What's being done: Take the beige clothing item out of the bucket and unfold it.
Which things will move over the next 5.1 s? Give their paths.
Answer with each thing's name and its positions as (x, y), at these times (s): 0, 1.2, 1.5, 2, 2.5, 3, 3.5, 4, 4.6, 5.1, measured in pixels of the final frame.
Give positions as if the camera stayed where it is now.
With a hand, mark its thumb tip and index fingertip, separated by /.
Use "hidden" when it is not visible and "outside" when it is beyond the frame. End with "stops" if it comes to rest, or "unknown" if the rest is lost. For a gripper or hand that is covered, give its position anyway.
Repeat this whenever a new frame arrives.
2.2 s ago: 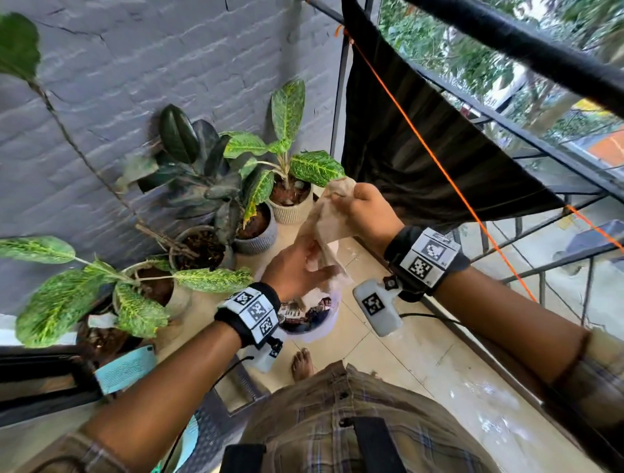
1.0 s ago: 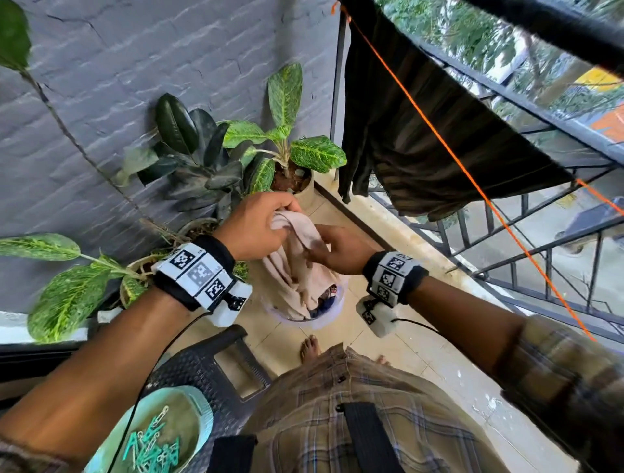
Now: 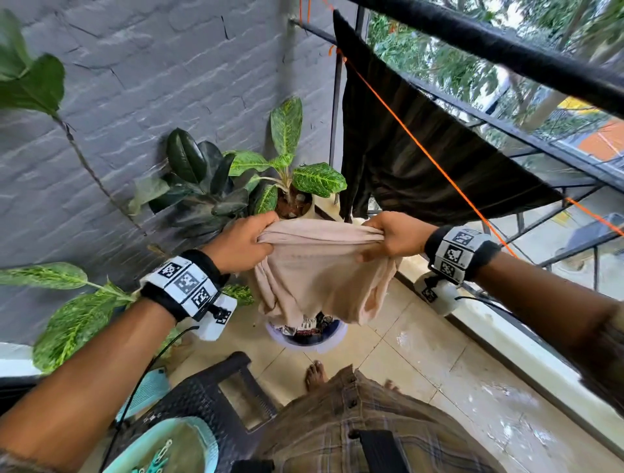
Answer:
beige garment: (320, 268) (323, 286) (326, 282) (323, 277) (342, 294) (474, 229) hidden outside outside outside
left hand: (269, 249)/(280, 240) (258, 276)/(262, 274) (271, 279)/(269, 272) (268, 279)/(269, 278) (266, 280)/(265, 282) (375, 223)/(357, 151) unknown
right hand: (357, 259)/(369, 247) (387, 265)/(383, 261) (379, 262)/(382, 256) (382, 278)/(381, 258) (417, 273)/(422, 272) outside unknown

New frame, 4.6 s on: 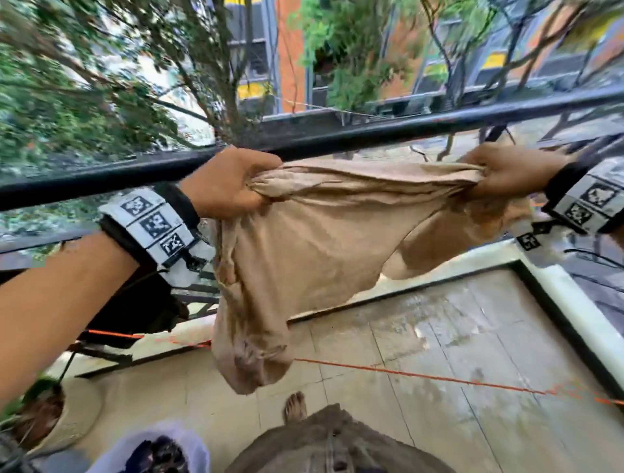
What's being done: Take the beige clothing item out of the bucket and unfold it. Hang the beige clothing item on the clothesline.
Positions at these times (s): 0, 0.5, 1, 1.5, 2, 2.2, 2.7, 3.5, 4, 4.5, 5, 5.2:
beige garment: (336, 239) (383, 196) (469, 214) (482, 314) (593, 281) outside (545, 295) (553, 380) (532, 352) (520, 293) (482, 277) (487, 273)
left hand: (280, 190)/(274, 193) (336, 139)/(349, 111) (457, 114)/(466, 119) (437, 321)/(459, 295) (601, 175)/(623, 183) outside (499, 263)/(501, 256) (532, 405)/(523, 396) (503, 348)/(489, 354) (480, 275)/(468, 280) (421, 275)/(434, 266) (426, 272)/(437, 254)
right hand: (453, 204)/(457, 197) (511, 194)/(512, 177) (619, 191)/(607, 194) (606, 303)/(615, 306) outside outside outside (598, 361)/(602, 361) (585, 351)/(588, 350) (575, 299)/(590, 298) (551, 273)/(556, 266) (571, 261)/(571, 262)

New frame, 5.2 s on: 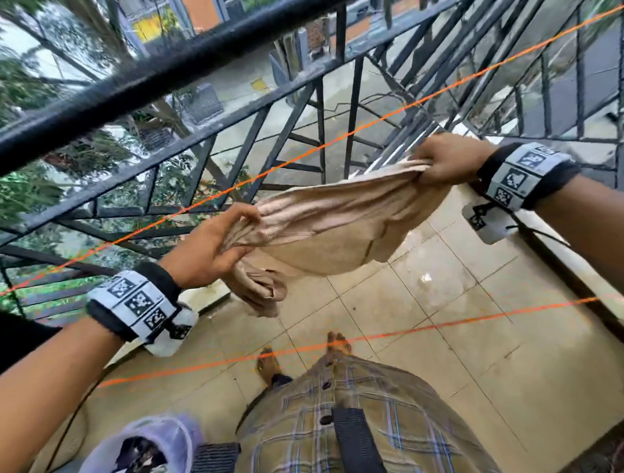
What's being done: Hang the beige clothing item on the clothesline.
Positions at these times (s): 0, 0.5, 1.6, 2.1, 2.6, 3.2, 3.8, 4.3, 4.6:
beige garment: (327, 224) (307, 165) (227, 233) (236, 235) (262, 180) (248, 249) (266, 208) (261, 233) (268, 246)
left hand: (252, 247)/(260, 221) (189, 208)/(190, 170) (141, 262)/(154, 239) (143, 261)/(153, 247) (138, 264)/(143, 251) (153, 271)/(153, 266) (158, 244)/(130, 261) (166, 261)/(170, 267) (168, 263)/(171, 258)
right hand: (416, 182)/(427, 178) (339, 18)/(349, 38) (260, 158)/(265, 152) (328, 178)/(342, 160) (350, 20)/(370, 30) (344, 190)/(355, 193) (376, 126)/(363, 132) (355, 138)/(364, 143) (351, 188)/(354, 194)

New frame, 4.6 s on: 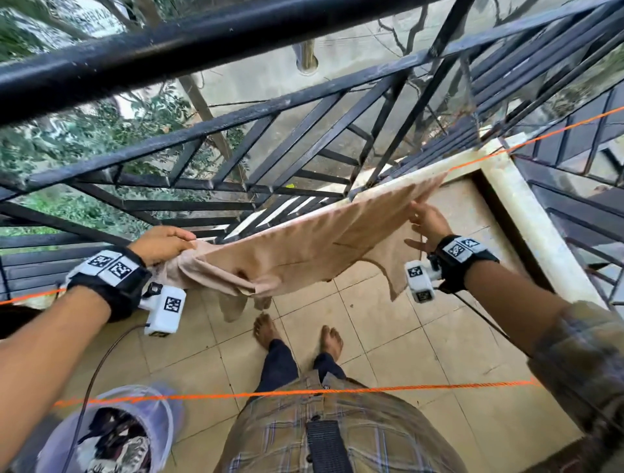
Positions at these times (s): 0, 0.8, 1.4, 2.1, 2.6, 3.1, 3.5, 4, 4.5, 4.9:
beige garment: (307, 249) (308, 237) (288, 230) (285, 227) (274, 234) (280, 232) (287, 233) (256, 240) (225, 234) (164, 244)
left hand: (191, 249)/(195, 243) (107, 223)/(108, 209) (105, 235)/(96, 225) (61, 236)/(62, 228) (89, 246)/(89, 246) (95, 258)/(94, 258) (90, 274)/(79, 275) (77, 290)/(70, 267) outside outside
right hand: (409, 202)/(408, 207) (495, 152)/(477, 167) (466, 144)/(466, 151) (467, 138)/(464, 147) (420, 171)/(423, 179) (435, 162)/(436, 170) (464, 146)/(466, 142) (289, 191)/(286, 185) (80, 254)/(73, 232) (54, 259)/(66, 256)

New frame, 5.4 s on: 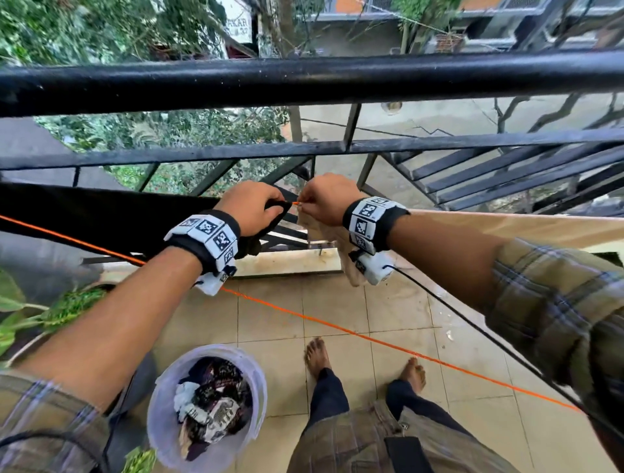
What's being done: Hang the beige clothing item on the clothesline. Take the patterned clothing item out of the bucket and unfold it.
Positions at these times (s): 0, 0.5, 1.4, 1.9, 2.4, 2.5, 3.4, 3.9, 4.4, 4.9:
beige garment: (487, 224) (488, 234) (491, 244) (500, 244) (496, 248) (505, 249) (380, 234) stops
left hand: (280, 205)/(283, 201) (282, 211)/(284, 211) (354, 228)/(361, 212) (336, 228)/(339, 222) (332, 224)/(339, 217) (348, 222)/(356, 213) outside outside outside (186, 470)/(171, 455)
right hand: (302, 205)/(301, 204) (307, 213)/(308, 212) (566, 218)/(568, 202) outside outside outside (226, 422)/(220, 420) outside (198, 429)/(199, 424) (204, 415)/(206, 409)

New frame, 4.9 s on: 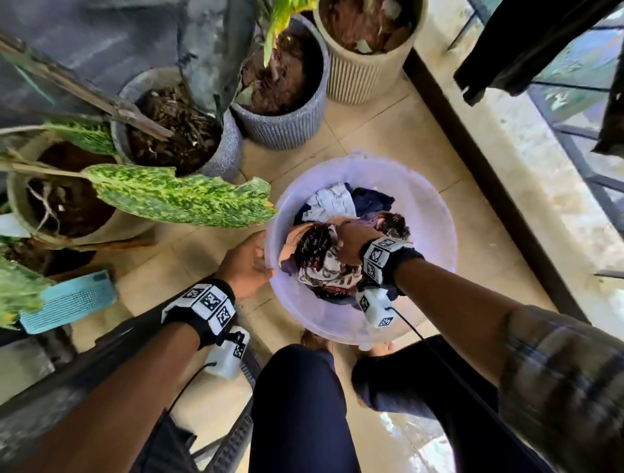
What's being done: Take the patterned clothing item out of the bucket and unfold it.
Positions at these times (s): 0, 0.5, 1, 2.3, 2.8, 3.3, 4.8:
black, white and red patterned garment: (330, 258) (341, 266) (446, 324) hidden hidden hidden hidden
left hand: (271, 271)/(272, 236) (294, 296)/(309, 236) unknown
right hand: (338, 249)/(339, 245) (388, 273)/(381, 270) unknown

